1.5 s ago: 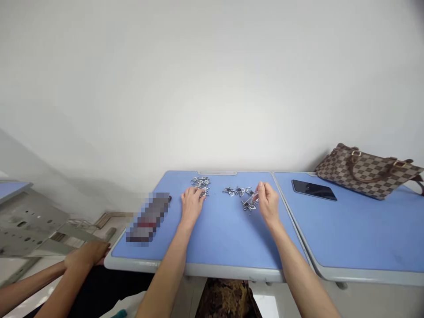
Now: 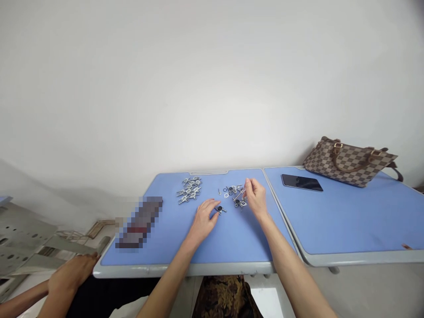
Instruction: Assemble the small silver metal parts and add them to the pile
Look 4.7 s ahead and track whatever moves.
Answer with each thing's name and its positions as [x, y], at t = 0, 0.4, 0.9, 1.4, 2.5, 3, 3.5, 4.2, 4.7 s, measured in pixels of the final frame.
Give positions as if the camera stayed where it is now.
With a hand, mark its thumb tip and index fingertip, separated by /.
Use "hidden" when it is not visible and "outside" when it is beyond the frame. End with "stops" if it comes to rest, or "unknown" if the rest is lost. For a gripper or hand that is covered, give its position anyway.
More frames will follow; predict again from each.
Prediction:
pronged metal part with black hub: [220, 209] [220, 210] [219, 225] stops
thin silver pronged part: [240, 193] [240, 194] [238, 195] [238, 195] [247, 194] [252, 194] [242, 195] hidden hidden
left hand: [215, 213]/[221, 203] [222, 214]/[223, 210] [218, 220]/[212, 223] [216, 225]/[223, 224] [212, 207]/[215, 207] [215, 195]/[222, 192] [214, 192]/[216, 192] [225, 199]/[229, 198] [221, 228]/[218, 220]
right hand: [246, 180]/[245, 190] [245, 180]/[245, 190] [244, 182]/[244, 192] [243, 181]/[244, 192] [252, 176]/[252, 188] [252, 175]/[252, 184] [243, 181]/[246, 190] [228, 192]/[226, 192] [232, 194]/[227, 190]

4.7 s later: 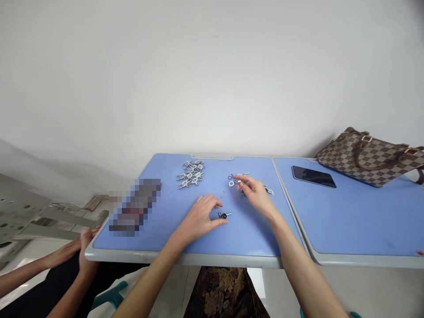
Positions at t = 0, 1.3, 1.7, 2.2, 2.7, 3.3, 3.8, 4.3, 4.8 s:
flat silver washer plate: [231, 184] [231, 184] [231, 184] [231, 184] [231, 184] [231, 184] [230, 188] [225, 191] [218, 193]
left hand: [225, 219]/[222, 210] [219, 216]/[220, 216] [221, 218]/[224, 212] [212, 210]/[219, 207] [206, 199]/[210, 198] [206, 197]/[209, 196] [206, 198]/[210, 196] [205, 197]/[209, 195] [217, 197]/[218, 201]
right hand: [239, 183]/[233, 178] [223, 214]/[225, 219] [228, 201]/[231, 206] [245, 185]/[244, 189] [249, 186]/[245, 187] [246, 180]/[242, 179] [235, 188]/[234, 192] [233, 195]/[233, 193] [219, 195]/[221, 195]

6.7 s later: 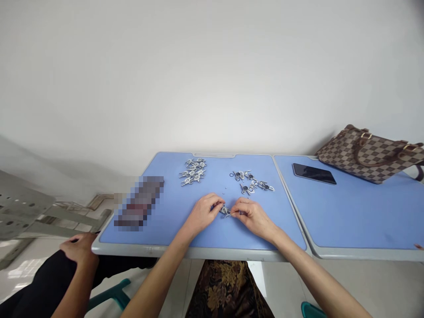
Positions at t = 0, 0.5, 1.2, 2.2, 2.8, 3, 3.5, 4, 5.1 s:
thin silver pronged part: [225, 211] [225, 210] [226, 209] [227, 212] [220, 209] [217, 208] [215, 210] [222, 204] [225, 207]
left hand: [221, 204]/[226, 206] [221, 205]/[226, 207] [225, 214]/[226, 209] [225, 212]/[227, 211] [220, 214]/[225, 214] [215, 214]/[218, 215] [216, 211]/[215, 206] [220, 205]/[222, 206] [224, 208]/[228, 205]
right hand: [236, 213]/[230, 217] [231, 207]/[229, 210] [235, 214]/[234, 209] [235, 213]/[235, 214] [234, 213]/[234, 214] [234, 212]/[234, 213] [232, 206]/[233, 208] [226, 209]/[226, 211] [232, 207]/[231, 209]

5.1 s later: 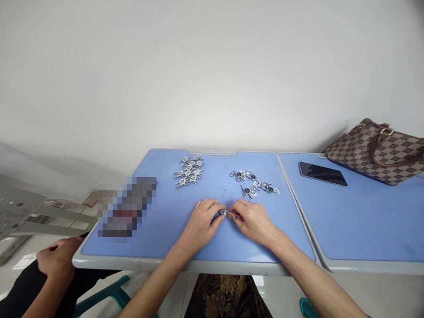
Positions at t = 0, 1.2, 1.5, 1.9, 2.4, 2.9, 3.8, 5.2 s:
small black ring: [231, 175] [231, 171] [229, 173] [228, 208] [228, 208] [223, 208] hidden hidden
left hand: [223, 215]/[228, 210] [218, 212]/[222, 205] [213, 208]/[217, 202] [218, 209]/[223, 205] [222, 209]/[226, 212] [218, 209]/[223, 210] [220, 213]/[226, 210] [198, 223]/[201, 221]
right hand: [232, 213]/[231, 214] [232, 174]/[231, 173] [231, 173]/[229, 175] [231, 207]/[230, 210] [235, 207]/[230, 211] [227, 207]/[225, 211] [231, 218]/[231, 217] [239, 205]/[239, 208]

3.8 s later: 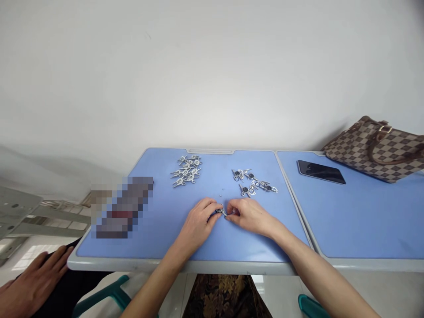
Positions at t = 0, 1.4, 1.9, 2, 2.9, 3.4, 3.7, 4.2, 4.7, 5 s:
flat silver washer plate: hidden [198, 222] [202, 217] [211, 216] [219, 208] stops
left hand: [218, 213]/[224, 210] [195, 223]/[198, 221] [202, 217]/[200, 221] [210, 217]/[208, 220] [214, 210]/[221, 206] [216, 211]/[225, 208] [215, 212]/[224, 205] [221, 217]/[225, 206] [220, 213]/[224, 210] [219, 212]/[225, 209]
right hand: [229, 218]/[229, 217] [237, 204]/[237, 207] [232, 208]/[232, 211] [229, 215]/[228, 215] [233, 212]/[230, 215] [231, 208]/[229, 211] [229, 207]/[226, 210] [231, 208]/[230, 212] [229, 214]/[229, 214] [230, 214]/[229, 213]

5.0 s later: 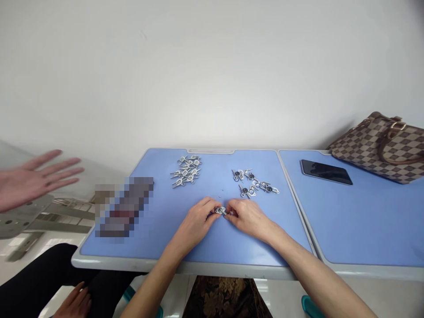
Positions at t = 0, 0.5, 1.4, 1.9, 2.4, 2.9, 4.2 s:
right hand: [229, 215]/[228, 215] [230, 215]/[228, 215] [230, 216]/[229, 217] [230, 217]/[229, 218] [235, 198]/[233, 201] [220, 195]/[219, 196] [227, 202]/[228, 202]

